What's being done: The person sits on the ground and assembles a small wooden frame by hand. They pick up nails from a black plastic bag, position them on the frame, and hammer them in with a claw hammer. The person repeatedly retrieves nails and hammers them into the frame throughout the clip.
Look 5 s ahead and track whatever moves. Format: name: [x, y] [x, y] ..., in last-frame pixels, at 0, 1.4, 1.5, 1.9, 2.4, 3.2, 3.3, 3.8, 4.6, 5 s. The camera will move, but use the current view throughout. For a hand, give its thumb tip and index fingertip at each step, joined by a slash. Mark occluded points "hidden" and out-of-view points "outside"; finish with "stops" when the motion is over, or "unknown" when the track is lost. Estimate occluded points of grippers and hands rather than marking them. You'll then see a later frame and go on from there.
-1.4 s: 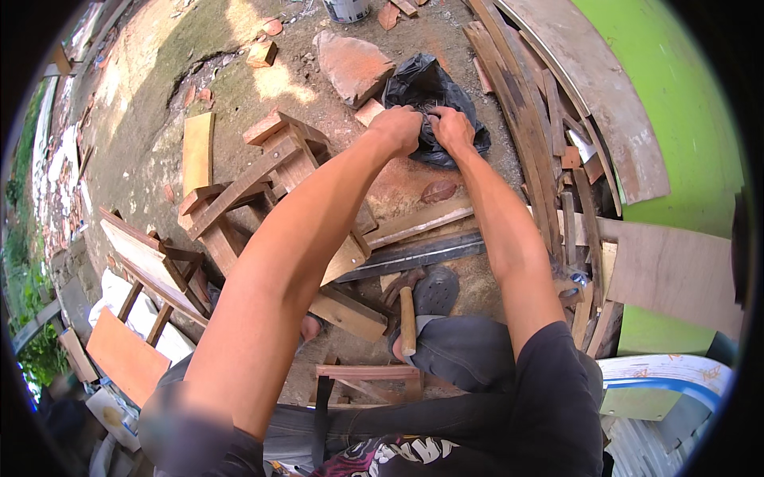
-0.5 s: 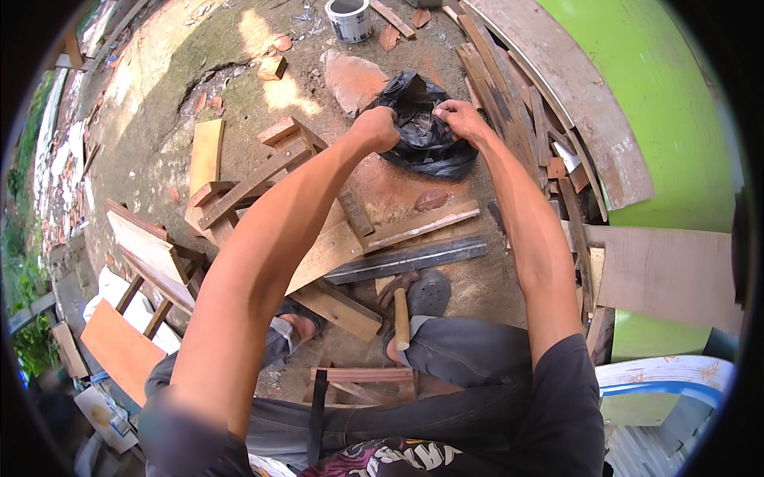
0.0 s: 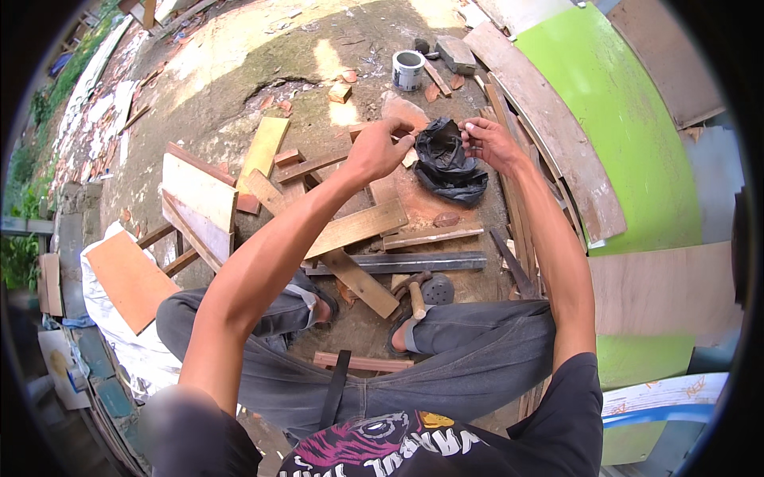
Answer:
claw hammer: [415, 295] [415, 295] [415, 295] [415, 295] [417, 293] [428, 283] [430, 283] [431, 281] [437, 272] [368, 254]
metal nail: hidden [354, 261] [357, 260] [354, 255] [310, 227] stops
left hand: [413, 140]/[408, 130] [345, 265]/[354, 256] [344, 263]/[354, 257] [344, 261]/[352, 253] [306, 223]/[308, 223] [310, 222]/[308, 217] stops
right hand: [468, 127]/[460, 128] [358, 246]/[356, 247] [360, 244]/[357, 247] [379, 224]/[374, 230] [407, 280]/[427, 284] [424, 281]/[429, 285] [424, 279]/[428, 285] [426, 276]/[430, 284] [438, 286]/[448, 281] [378, 268]/[381, 264]

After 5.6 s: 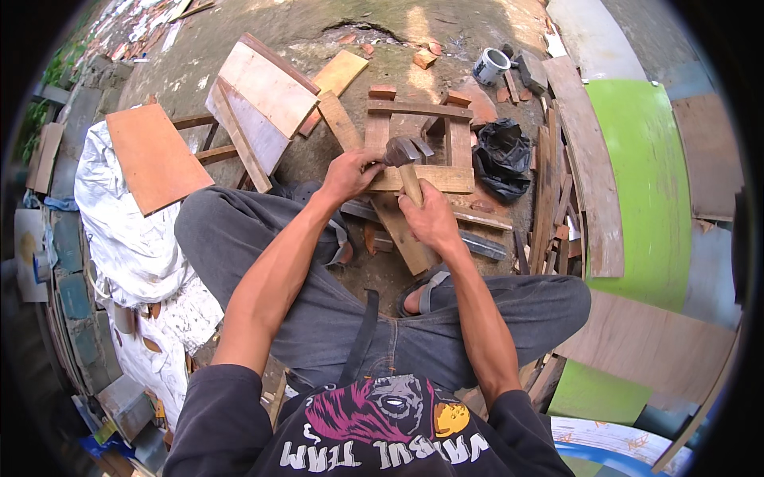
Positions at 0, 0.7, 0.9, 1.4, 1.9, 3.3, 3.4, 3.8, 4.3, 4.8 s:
claw hammer: [411, 181] [431, 182] [438, 186] [407, 182] [413, 182] [419, 178] [421, 173] [404, 183] [407, 182] [446, 195]
left hand: [381, 167]/[382, 158] [382, 167]/[381, 161] [380, 168]/[379, 160] [378, 169]/[377, 162] [379, 170]/[379, 162] [370, 160]/[373, 172] [370, 160]/[373, 172] [372, 161]/[374, 172] [372, 161]/[374, 171] [370, 157]/[362, 179]
right hand: [403, 197]/[409, 195] [414, 194]/[421, 196] [419, 196]/[427, 200] [398, 196]/[409, 191] [404, 198]/[415, 193] [404, 189]/[408, 194] [406, 187]/[409, 191] [400, 202]/[413, 198] [399, 199]/[409, 197] [430, 203]/[437, 209]

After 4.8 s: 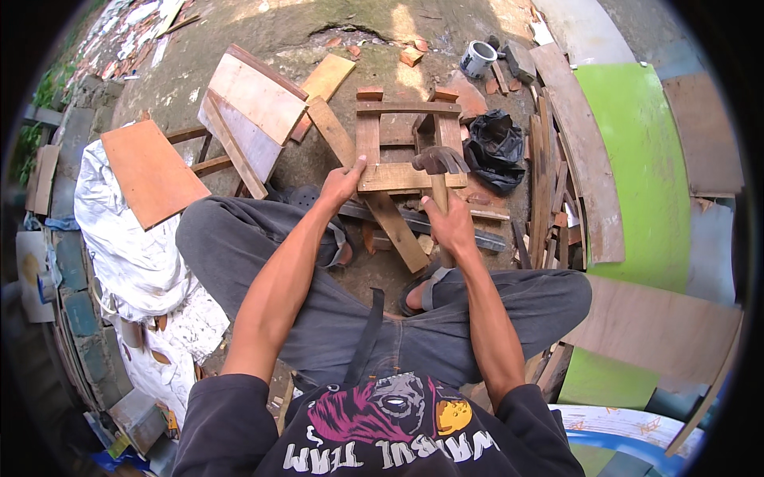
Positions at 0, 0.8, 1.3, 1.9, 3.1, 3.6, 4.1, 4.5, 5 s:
claw hammer: [439, 191] [413, 224] [420, 221] [422, 219] [395, 192] [408, 168] [410, 185] [404, 171] [410, 184]
left hand: [364, 159]/[357, 181] [371, 162]/[357, 182] [372, 162]/[359, 177] [362, 162]/[360, 179] [366, 175]/[365, 186] stops
right hand: [424, 200]/[432, 205] [419, 243]/[425, 234] [424, 242]/[431, 234] [419, 237]/[428, 230] [390, 208]/[398, 203] [400, 179]/[408, 182] [399, 201]/[405, 201] [395, 182]/[399, 183] [398, 200]/[403, 204]

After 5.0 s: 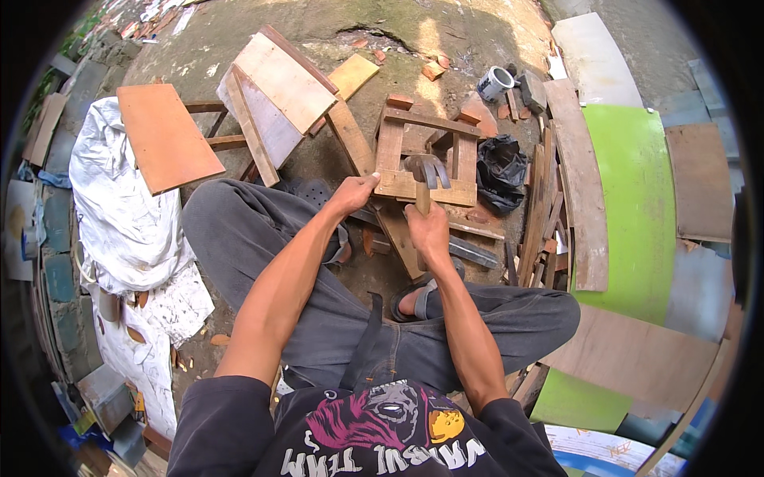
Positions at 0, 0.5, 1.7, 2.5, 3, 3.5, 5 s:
claw hammer: [423, 194] [441, 190] [413, 195] [466, 210] [410, 207] [422, 210] [431, 188]
right hand: [410, 208]/[412, 212] [416, 195]/[419, 202] [403, 215]/[406, 225] [422, 192]/[421, 206] [400, 217]/[405, 222] [411, 211]/[413, 223] [415, 200]/[419, 209]

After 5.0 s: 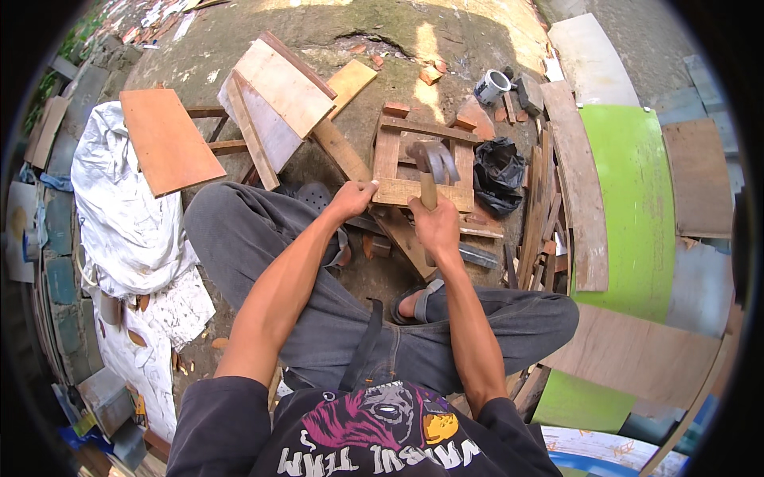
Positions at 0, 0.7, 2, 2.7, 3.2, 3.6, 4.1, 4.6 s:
claw hammer: [429, 186] [416, 210] [471, 250] [481, 258] stops
left hand: [377, 182]/[369, 194] [374, 179]/[365, 196] [381, 149]/[385, 163] [384, 145]/[388, 162] [384, 144]/[389, 161] [387, 137]/[393, 155] [396, 140]/[391, 153] [398, 137]/[394, 151]
right hand: [414, 199]/[418, 208] [405, 226]/[410, 234] [483, 239]/[489, 230] [390, 214]/[413, 187] [390, 214]/[413, 188] [388, 213]/[413, 185] stops

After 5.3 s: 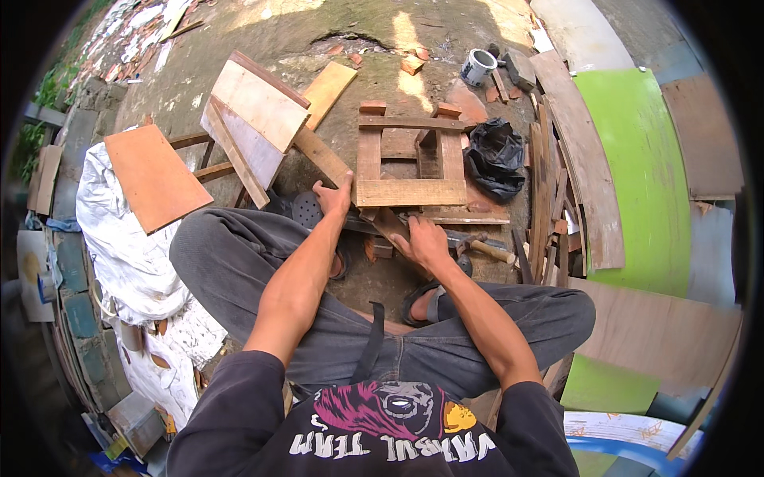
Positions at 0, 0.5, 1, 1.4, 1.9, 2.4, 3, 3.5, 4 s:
long wooden plank: [370, 207] [361, 200] [353, 200] [349, 195] [350, 213] [339, 200] [341, 220] [341, 220] [339, 213]
short wooden block: hidden hidden hidden hidden hidden [396, 235] [339, 247] [351, 263] [355, 266]
left hand: [347, 175]/[317, 184] [345, 183]/[350, 202] [372, 216]/[352, 205] [361, 217]/[348, 201] [365, 225]/[354, 205] [390, 248]/[372, 240] [345, 256]/[326, 263] [361, 263]/[341, 262] [355, 213]/[351, 220]
right hand: [394, 242]/[409, 225] [394, 252]/[408, 218] [382, 259]/[397, 227] [377, 260]/[391, 227] [360, 272]/[380, 246] [368, 275]/[378, 245] [379, 230]/[387, 229] [361, 178]/[396, 185] [387, 161]/[418, 166]

